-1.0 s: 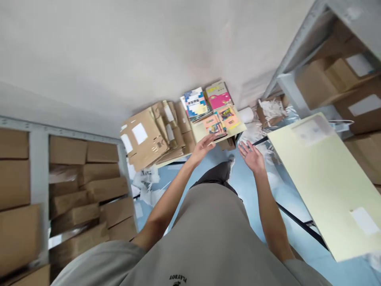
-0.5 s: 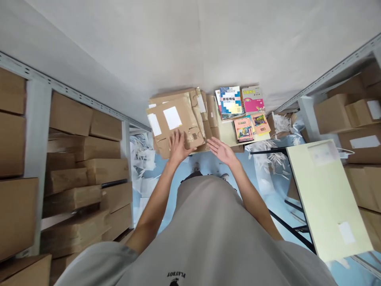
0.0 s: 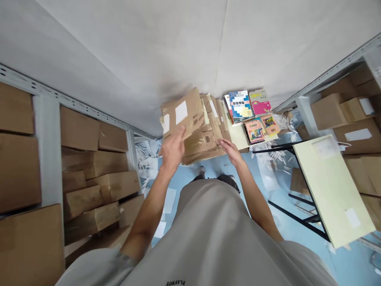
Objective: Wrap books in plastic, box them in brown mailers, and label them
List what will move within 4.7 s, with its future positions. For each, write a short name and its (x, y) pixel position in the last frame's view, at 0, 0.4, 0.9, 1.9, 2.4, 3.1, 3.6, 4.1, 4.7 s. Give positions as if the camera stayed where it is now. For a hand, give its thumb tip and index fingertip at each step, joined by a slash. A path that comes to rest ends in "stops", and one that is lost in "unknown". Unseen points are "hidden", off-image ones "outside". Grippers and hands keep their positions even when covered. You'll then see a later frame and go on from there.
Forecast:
brown cardboard mailer box: (183, 115) (222, 116) (306, 161) (340, 182) (348, 182) (344, 182) (346, 184) stops
left hand: (182, 139)/(184, 129) (203, 119)/(201, 115) (308, 152)/(291, 145) (334, 165)/(327, 159) (334, 164)/(334, 165) (348, 170)/(333, 166) (351, 172)/(341, 167) (349, 175)/(343, 170) (351, 174)/(348, 172)
right hand: (219, 142)/(219, 140) (264, 137)/(263, 130) (350, 194)/(339, 181) (358, 201)/(356, 204) (365, 193)/(358, 195) (374, 199)/(357, 194) (372, 200)/(359, 199) (372, 202)/(356, 199) (369, 200)/(361, 198)

